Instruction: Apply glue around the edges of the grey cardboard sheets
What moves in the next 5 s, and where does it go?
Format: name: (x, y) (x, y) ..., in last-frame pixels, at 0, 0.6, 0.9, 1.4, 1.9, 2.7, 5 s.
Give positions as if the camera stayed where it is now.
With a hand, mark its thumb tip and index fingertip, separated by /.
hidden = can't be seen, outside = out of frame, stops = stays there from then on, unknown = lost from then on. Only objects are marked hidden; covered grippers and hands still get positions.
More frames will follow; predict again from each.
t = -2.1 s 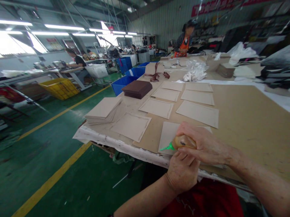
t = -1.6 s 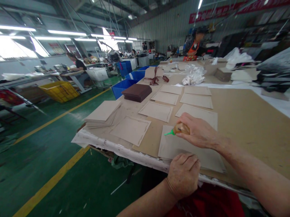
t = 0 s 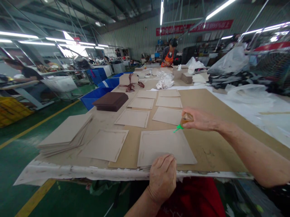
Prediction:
glue bottle with green nozzle: (186, 120) (192, 122) (197, 127) (200, 130) (220, 152) hidden hidden
grey cardboard sheet: (165, 147) (165, 147) (165, 147) (165, 147) (165, 147) (166, 145) (198, 95)
left hand: (174, 166)/(178, 160) (174, 166)/(178, 160) (174, 165)/(178, 160) (174, 165)/(178, 160) (174, 165)/(178, 160) (172, 162)/(177, 157) (203, 105)/(201, 101)
right hand: (183, 125)/(184, 120) (190, 128)/(190, 122) (194, 134)/(194, 127) (199, 137)/(198, 130) (216, 158)/(211, 148) unknown

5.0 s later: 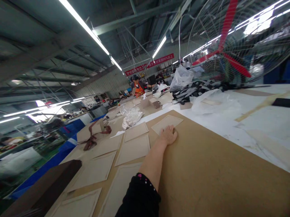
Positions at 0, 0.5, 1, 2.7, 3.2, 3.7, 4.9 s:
left hand: (178, 134)/(174, 129) (171, 134)/(171, 127) unknown

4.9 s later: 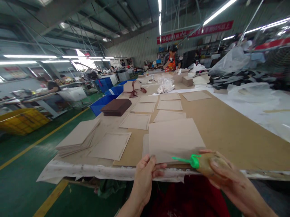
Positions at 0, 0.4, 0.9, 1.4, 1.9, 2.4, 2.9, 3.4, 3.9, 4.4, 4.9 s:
glue bottle with green nozzle: (211, 165) (216, 160) (169, 155) (168, 159) (167, 160) (164, 141) (168, 131) (164, 128) (189, 124) (197, 125) (201, 129)
grey cardboard sheet: (175, 140) (169, 152) (164, 149) (163, 150) (162, 150) (171, 154) stops
left hand: (159, 156)/(158, 157) (152, 167)/(151, 174) (164, 167)/(170, 176) (165, 163)/(174, 182) (165, 162)/(174, 183) (164, 162)/(173, 183) (164, 163)/(173, 184) (165, 165)/(172, 183) stops
right hand: (212, 160)/(203, 150) (212, 159)/(210, 149) (168, 161)/(164, 149) (166, 162)/(162, 154) (164, 162)/(160, 156) (161, 143)/(160, 136) (166, 134)/(166, 129) (163, 134)/(164, 127) (186, 131)/(186, 124) (194, 131)/(194, 124) (199, 136)/(198, 129)

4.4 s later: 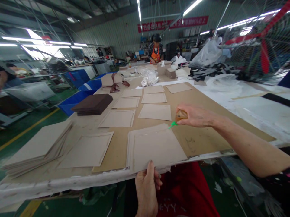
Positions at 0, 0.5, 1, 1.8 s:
glue bottle with green nozzle: (180, 116) (184, 121) (198, 137) (209, 146)
right hand: (178, 123)/(178, 116) (183, 128)/(182, 121) (194, 142)/(192, 134) (204, 152)/(198, 143)

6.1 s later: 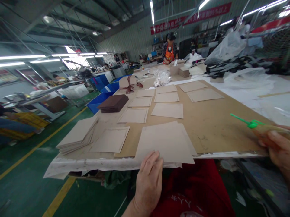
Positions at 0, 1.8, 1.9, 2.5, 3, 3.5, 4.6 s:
glue bottle with green nozzle: hidden hidden hidden (163, 141) (161, 141) (157, 124) (182, 114)
grey cardboard sheet: (164, 143) (169, 146) (169, 146) (160, 139) (160, 138) (170, 144) (168, 142)
left hand: (159, 167)/(164, 161) (171, 156)/(178, 166) (171, 155)/(179, 165) (165, 149)/(179, 159) (165, 149)/(181, 161) (167, 149)/(182, 164) (169, 149)/(181, 162)

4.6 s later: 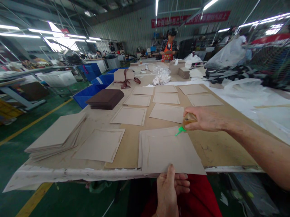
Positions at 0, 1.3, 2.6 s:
glue bottle with green nozzle: (188, 121) (206, 125) (239, 161)
right hand: (184, 127)/(185, 120) (202, 132)/(202, 125) (231, 167)/(223, 154)

